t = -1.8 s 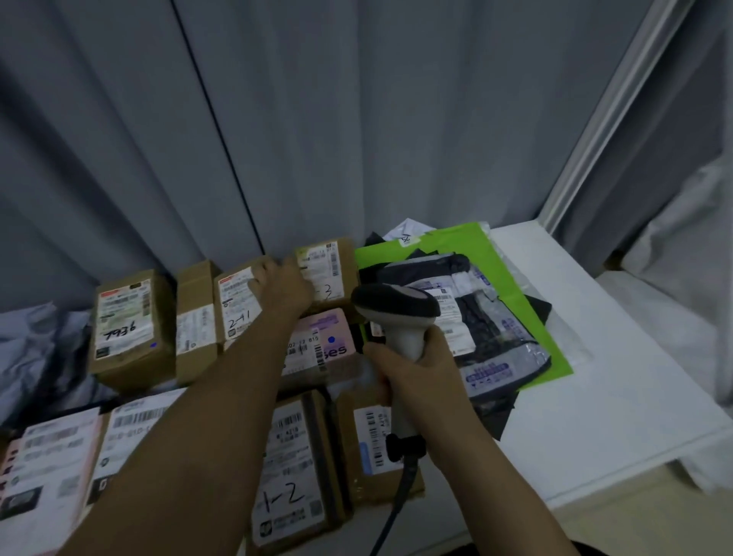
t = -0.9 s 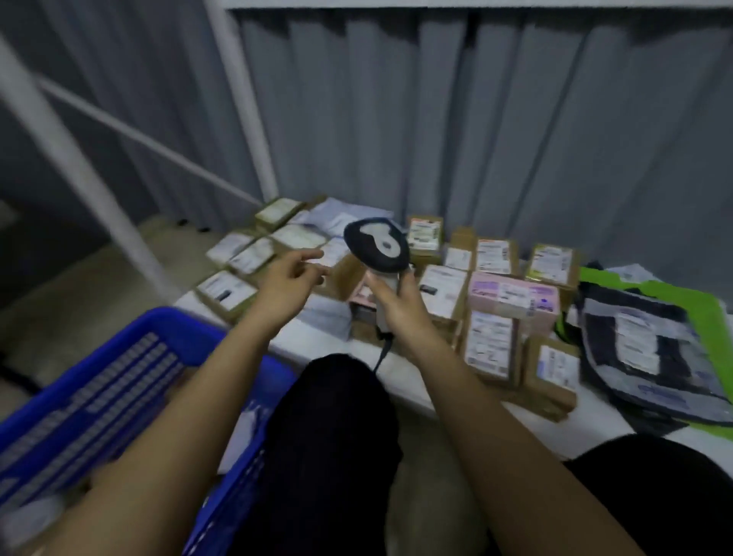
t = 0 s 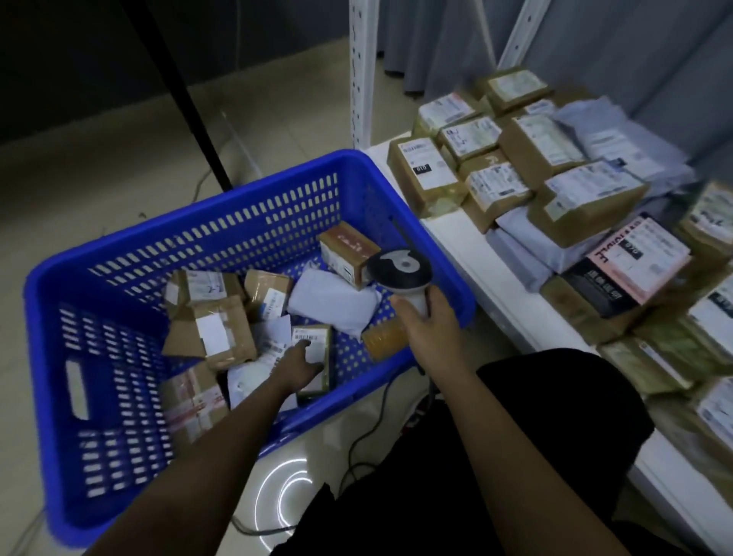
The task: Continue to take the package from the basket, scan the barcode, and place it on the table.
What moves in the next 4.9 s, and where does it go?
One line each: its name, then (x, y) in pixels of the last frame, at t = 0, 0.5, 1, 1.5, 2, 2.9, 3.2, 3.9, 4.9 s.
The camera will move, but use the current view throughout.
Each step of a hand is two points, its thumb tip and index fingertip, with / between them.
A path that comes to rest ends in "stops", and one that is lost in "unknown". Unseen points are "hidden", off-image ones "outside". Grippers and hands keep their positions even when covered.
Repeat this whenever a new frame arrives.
handheld barcode scanner: (404, 281) (407, 269) (404, 269) (398, 271) (408, 279) (463, 271) (471, 271) (456, 280) (442, 294)
yellow-taped box with 010 label: (312, 358) (313, 362) (311, 374) (306, 368) (310, 365) (395, 301) (399, 298) (355, 254) (332, 254)
left hand: (322, 366)/(305, 342) (319, 350)/(319, 316) (315, 351)/(318, 324) (303, 357)/(305, 335) (296, 379)/(304, 332) (379, 281)/(346, 250) (389, 322)/(363, 249) (351, 281)/(322, 229) (330, 280)/(304, 231)
right hand: (395, 294)/(403, 279) (396, 279)/(407, 271) (393, 278)/(398, 273) (386, 278)/(393, 273) (396, 287)/(402, 282) (418, 287)/(455, 272) (427, 287)/(464, 267) (427, 294)/(438, 290) (406, 303)/(423, 315)

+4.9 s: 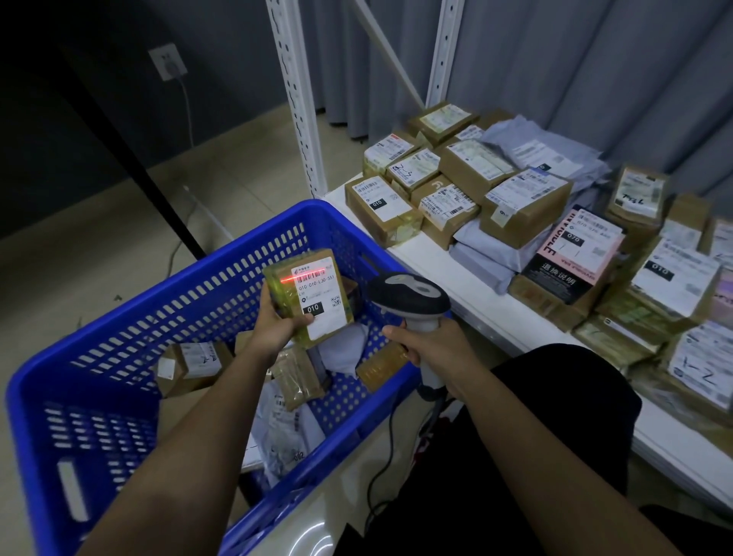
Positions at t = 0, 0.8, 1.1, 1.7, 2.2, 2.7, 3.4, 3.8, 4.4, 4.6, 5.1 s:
handheld barcode scanner: (415, 312) (551, 235) outside outside outside outside (362, 309) (344, 328) (354, 300) (360, 283) (382, 267)
yellow-taped box with 010 label: (309, 297) (392, 219) (568, 180) outside (708, 209) stops
brown cardboard box with 010 label: (298, 375) (298, 375) (298, 375) (298, 375) (298, 375) (298, 375) (298, 375) (289, 372) (298, 357) (301, 326) (326, 325)
left hand: (312, 321)/(279, 281) (396, 250)/(351, 197) (583, 213)/(519, 170) outside/(704, 149) (716, 232)/(729, 195) (698, 220)/(721, 216) (266, 403)/(277, 396) (300, 387)/(285, 388) (311, 360)/(281, 372) (297, 338)/(300, 345) (308, 326)/(306, 304)
right hand: (385, 328)/(402, 335) (515, 235)/(518, 254) (722, 233)/outside outside outside outside (367, 323)/(368, 311) (349, 341)/(354, 323) (355, 309)/(363, 297) (357, 298)/(365, 293) (357, 283)/(378, 269)

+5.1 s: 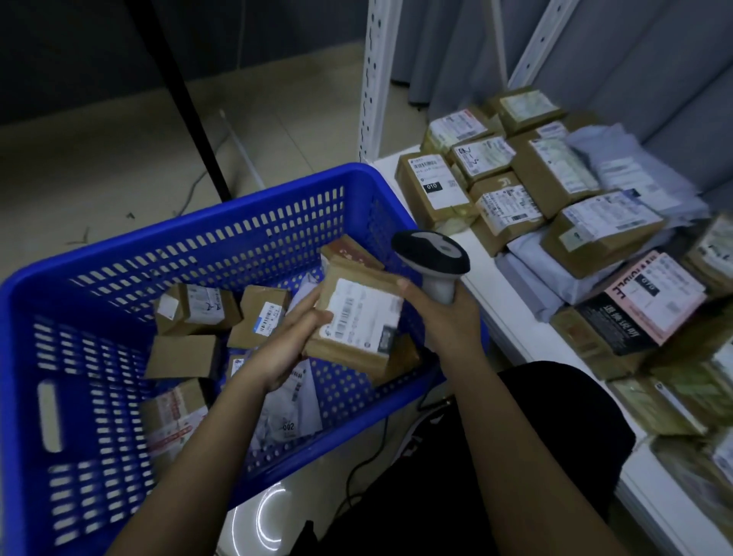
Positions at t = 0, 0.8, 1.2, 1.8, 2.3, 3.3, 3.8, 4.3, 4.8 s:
handheld barcode scanner: (434, 267) (447, 278) (439, 279) (427, 298) (431, 300) outside outside outside outside
brown cardboard box with 010 label: (356, 318) (367, 317) (358, 307) (316, 281) (315, 275) outside outside outside outside
left hand: (334, 311)/(334, 284) (355, 320)/(352, 303) (339, 330)/(326, 308) (306, 299)/(276, 269) (309, 291)/(282, 262) outside outside outside outside
right hand: (402, 278)/(427, 267) (411, 289)/(432, 283) (421, 288)/(430, 280) (400, 322)/(422, 326) (403, 324)/(423, 330) outside outside outside outside

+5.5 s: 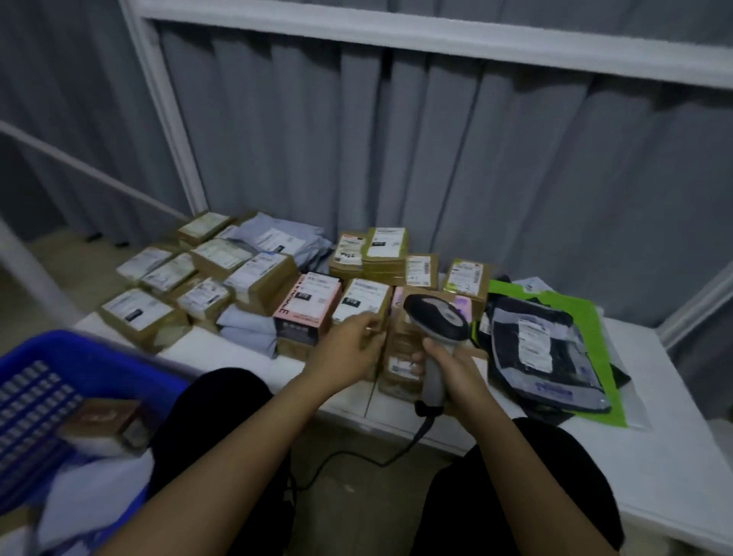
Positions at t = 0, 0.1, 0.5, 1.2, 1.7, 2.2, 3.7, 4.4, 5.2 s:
handheld barcode scanner: (436, 335) (400, 333) (156, 290) (130, 339) (172, 325) (164, 328) (155, 324) (149, 323) (133, 323)
taped box with reddish printed side: (105, 426) (105, 426) (105, 426) (105, 426) (99, 422) (115, 464) (80, 356) (103, 356) (47, 346)
left hand: (382, 331)/(387, 318) (337, 327)/(341, 310) (11, 412)/(21, 402) (111, 434)/(112, 447) (143, 415)/(116, 409) (124, 455)/(112, 480) (72, 369)/(75, 373) (104, 377)/(112, 377) (57, 365)/(36, 357)
right hand: (422, 341)/(417, 344) (385, 341)/(382, 338) (135, 319)/(159, 291) (124, 356)/(133, 355) (158, 335)/(186, 312) (152, 338)/(168, 327) (136, 343)/(143, 340) (136, 345)/(141, 328) (111, 352)/(123, 345)

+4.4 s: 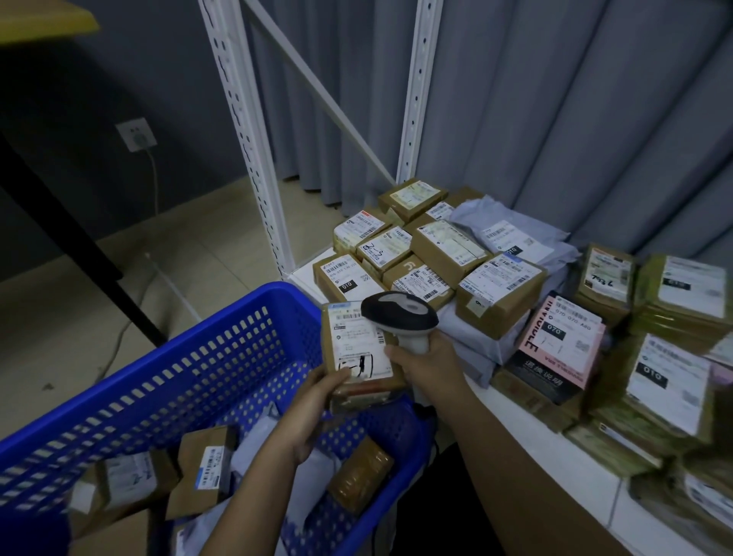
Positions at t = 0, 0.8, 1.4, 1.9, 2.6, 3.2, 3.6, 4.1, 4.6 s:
handheld barcode scanner: (404, 324) (406, 331) (424, 339) (487, 323) outside outside outside outside outside
taped box with reddish printed side: (361, 353) (304, 315) (302, 315) (329, 304) (702, 368) outside outside outside outside
left hand: (351, 371)/(346, 363) (309, 338)/(286, 317) (307, 341)/(285, 322) (338, 334)/(312, 310) outside outside outside outside outside
right hand: (388, 347)/(394, 328) (378, 358)/(394, 357) (393, 361)/(413, 374) (457, 331)/(465, 336) outside outside outside outside outside

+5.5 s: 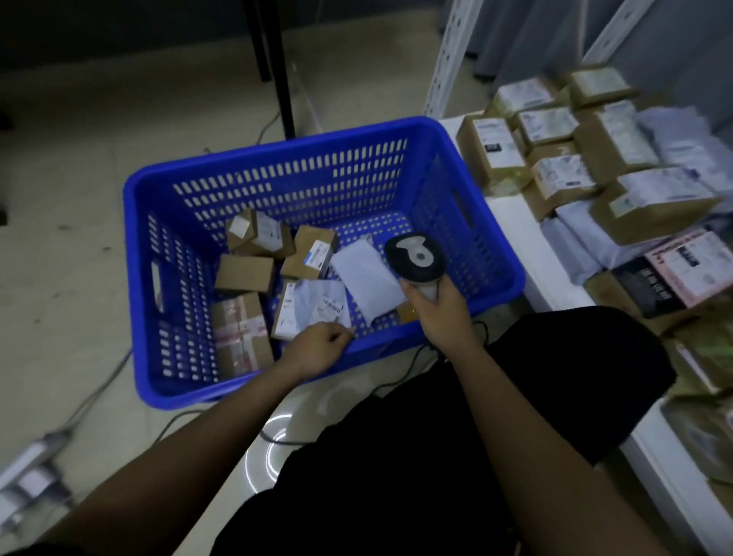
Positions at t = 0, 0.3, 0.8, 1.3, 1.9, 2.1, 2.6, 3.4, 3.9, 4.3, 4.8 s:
handheld barcode scanner: (418, 266) (410, 279) (414, 281) (417, 279) (528, 248) (553, 227) (596, 213) (650, 210) outside outside outside
white poly mailer with 002 label: (322, 305) (322, 305) (322, 330) (333, 326) (404, 214) (449, 204) (461, 179) (470, 159) (726, 186) outside outside
left hand: (351, 330)/(346, 350) (353, 338)/(339, 366) (317, 333)/(311, 326) (264, 298)/(246, 286) (375, 227)/(385, 228) (414, 210)/(433, 195) (433, 195)/(418, 199) (449, 176)/(443, 166) (695, 194)/(703, 170) outside outside
right hand: (403, 281)/(416, 270) (396, 292)/(405, 287) (400, 294)/(412, 296) (405, 291)/(413, 296) (491, 252)/(506, 254) (509, 232)/(532, 225) (556, 219)/(568, 228) (596, 213)/(602, 228) outside outside outside

